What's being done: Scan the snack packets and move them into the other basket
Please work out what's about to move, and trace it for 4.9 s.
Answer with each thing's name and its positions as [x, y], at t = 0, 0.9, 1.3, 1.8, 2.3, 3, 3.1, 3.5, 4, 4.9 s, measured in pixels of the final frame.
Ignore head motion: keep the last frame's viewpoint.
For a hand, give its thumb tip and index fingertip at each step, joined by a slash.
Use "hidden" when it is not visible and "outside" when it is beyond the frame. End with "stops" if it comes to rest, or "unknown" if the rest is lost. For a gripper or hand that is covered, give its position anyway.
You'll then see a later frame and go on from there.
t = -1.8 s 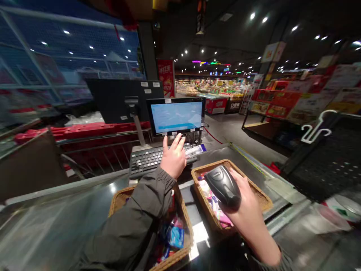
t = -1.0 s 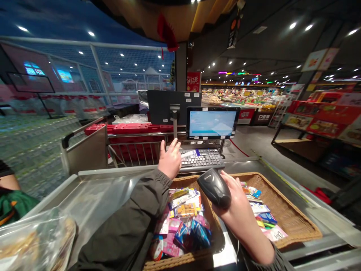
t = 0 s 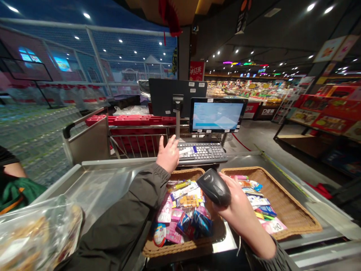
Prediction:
black barcode scanner: [214, 187] [228, 190] [280, 194] [315, 201] [315, 197] [266, 186] [257, 185] [227, 185] [215, 186] [221, 188]
long white and purple snack stick: hidden hidden hidden hidden hidden [241, 155] [234, 154] [207, 153] [196, 154] hidden
left hand: [178, 155]/[180, 153] [193, 188]/[196, 177] [240, 203]/[240, 189] [249, 204]/[249, 196] [254, 189]/[255, 187] [223, 152]/[222, 159] [215, 151]/[215, 159] [189, 153]/[191, 159] [178, 156]/[180, 161] [172, 188]/[171, 194]
right hand: [217, 200]/[211, 188] [233, 202]/[226, 185] [277, 205]/[278, 190] [309, 207]/[313, 194] [311, 203]/[313, 191] [263, 193]/[264, 177] [255, 193]/[255, 176] [227, 196]/[224, 178] [216, 199]/[211, 182] [222, 201]/[219, 185]

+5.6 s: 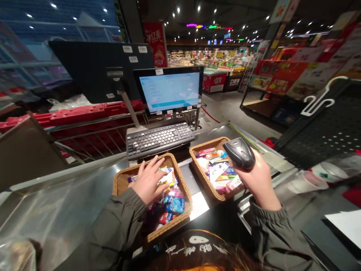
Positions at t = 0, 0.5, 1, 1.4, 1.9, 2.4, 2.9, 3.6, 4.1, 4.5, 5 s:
black barcode scanner: [240, 154] [260, 156] [255, 151] [252, 150] [250, 151] [254, 151] [236, 148] [177, 173] [178, 176] [186, 177] [216, 169]
pink candy tube: [206, 151] [206, 151] [206, 151] [206, 151] [205, 146] [202, 138] [198, 126] [118, 140] [134, 159] [157, 172] [175, 181]
left hand: [166, 183]/[167, 176] [202, 155]/[202, 152] [206, 150]/[205, 152] [207, 151]/[205, 152] [211, 154]/[212, 153] [211, 151]/[210, 152] [187, 127]/[187, 127] [100, 150]/[102, 143] [117, 166]/[120, 161] [148, 176]/[150, 177] [166, 163]/[174, 157]
right hand: [233, 163]/[240, 149] [256, 163]/[262, 150] [251, 158]/[255, 145] [250, 157]/[253, 145] [247, 158]/[251, 146] [251, 158]/[254, 146] [233, 157]/[235, 140] [176, 187]/[168, 170] [178, 189]/[175, 173] [188, 189]/[185, 173] [217, 179]/[216, 161]

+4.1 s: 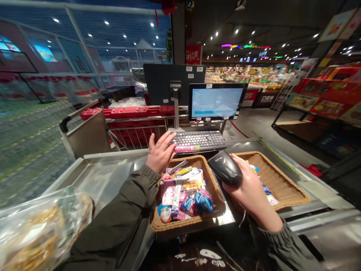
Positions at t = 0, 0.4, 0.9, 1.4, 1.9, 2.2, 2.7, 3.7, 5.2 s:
black barcode scanner: [226, 169] [228, 173] [258, 173] [300, 173] [306, 174] [304, 172] [304, 168] [231, 161] [200, 179]
pink candy tube: [187, 148] [197, 164] [207, 179] stops
orange snack tube: [247, 167] [247, 167] [247, 167] [247, 167] [247, 167] [247, 167] [262, 148] [199, 130] [166, 173]
left hand: [176, 151]/[176, 148] [188, 167]/[188, 169] [201, 161]/[208, 157] [239, 159]/[243, 152] [246, 167]/[247, 164] [245, 170]/[244, 167] [254, 146]/[256, 143] [188, 135]/[191, 131] [168, 175]/[163, 171]
right hand: [225, 179]/[223, 165] [229, 184]/[228, 170] [258, 183]/[258, 166] [295, 178]/[302, 166] [302, 178]/[305, 168] [300, 176]/[303, 165] [296, 172]/[304, 161] [229, 171]/[227, 154] [204, 189]/[198, 174]

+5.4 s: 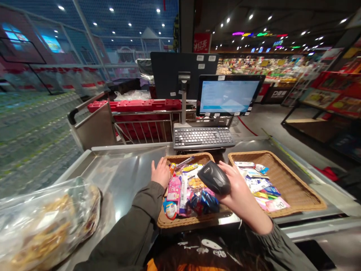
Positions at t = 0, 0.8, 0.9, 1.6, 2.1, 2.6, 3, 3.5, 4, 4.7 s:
black barcode scanner: [214, 178] [313, 189] [317, 189] [327, 191] [316, 185] [278, 163] [246, 162] [236, 162] [235, 164] [228, 182]
gold and white snack packet: hidden hidden hidden hidden [266, 160] [237, 136] [212, 132] [206, 133] [206, 140] [194, 182]
left hand: [169, 171]/[169, 169] [252, 169]/[249, 162] [255, 171]/[252, 164] [255, 177]/[252, 169] [258, 157]/[263, 153] [226, 137]/[227, 136] [201, 137]/[202, 133] [194, 138]/[196, 133] [196, 147]/[196, 142] [185, 187]/[188, 176]
right hand: [216, 189]/[212, 173] [309, 196]/[314, 182] [312, 195]/[318, 181] [322, 197]/[328, 184] [312, 192]/[319, 176] [274, 173]/[277, 155] [247, 173]/[243, 157] [238, 172]/[231, 156] [238, 176]/[232, 161] [233, 191]/[227, 181]

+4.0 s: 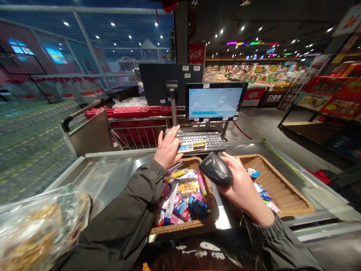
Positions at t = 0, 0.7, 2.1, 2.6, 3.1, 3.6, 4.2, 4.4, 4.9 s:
black barcode scanner: [216, 169] [212, 187] [295, 183] [288, 176] [231, 169] [212, 170] [214, 165] [214, 166] [221, 169]
gold and white snack packet: [192, 146] [184, 188] hidden hidden [183, 190] stops
long white and purple snack stick: hidden hidden hidden [244, 156] [208, 138] [193, 144] [189, 157] [188, 164] [181, 182]
left hand: [181, 153]/[180, 148] [173, 193]/[177, 182] [248, 178]/[254, 178] [243, 143]/[240, 147] [195, 137]/[196, 140] [174, 141]/[175, 144] [175, 153]/[176, 156] [174, 161]/[175, 164] [167, 182]/[167, 186]
right hand: [219, 181]/[213, 166] [217, 197]/[211, 186] [292, 191]/[293, 177] [284, 184]/[288, 168] [234, 179]/[229, 163] [217, 181]/[208, 164] [217, 177]/[213, 164] [217, 176]/[213, 163] [223, 181]/[220, 163]

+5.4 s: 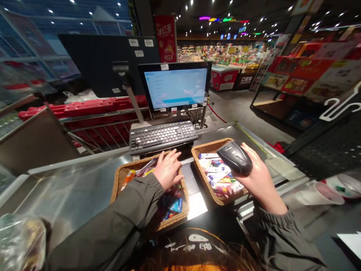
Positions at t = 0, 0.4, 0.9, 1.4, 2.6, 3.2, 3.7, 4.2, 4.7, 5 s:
black barcode scanner: [235, 158] [261, 160] [257, 154] [255, 153] [223, 161] [188, 175] [186, 178] [186, 177] [240, 161] [263, 162]
white snack packet with purple end: hidden hidden hidden hidden [183, 125] [149, 136] [144, 169] hidden hidden hidden
left hand: [182, 176]/[181, 169] [206, 159]/[205, 156] [212, 162]/[214, 162] [215, 170]/[217, 167] [173, 130]/[170, 137] [134, 142]/[134, 149] [132, 172]/[133, 176] [133, 203]/[138, 202] [185, 175]/[186, 169] [218, 176]/[216, 171]
right hand: [233, 169]/[232, 151] [256, 168]/[260, 151] [252, 162]/[257, 145] [252, 161]/[255, 145] [222, 169]/[219, 151] [190, 184]/[180, 167] [189, 189]/[181, 173] [189, 188]/[182, 170] [236, 172]/[235, 154] [257, 171]/[260, 154]

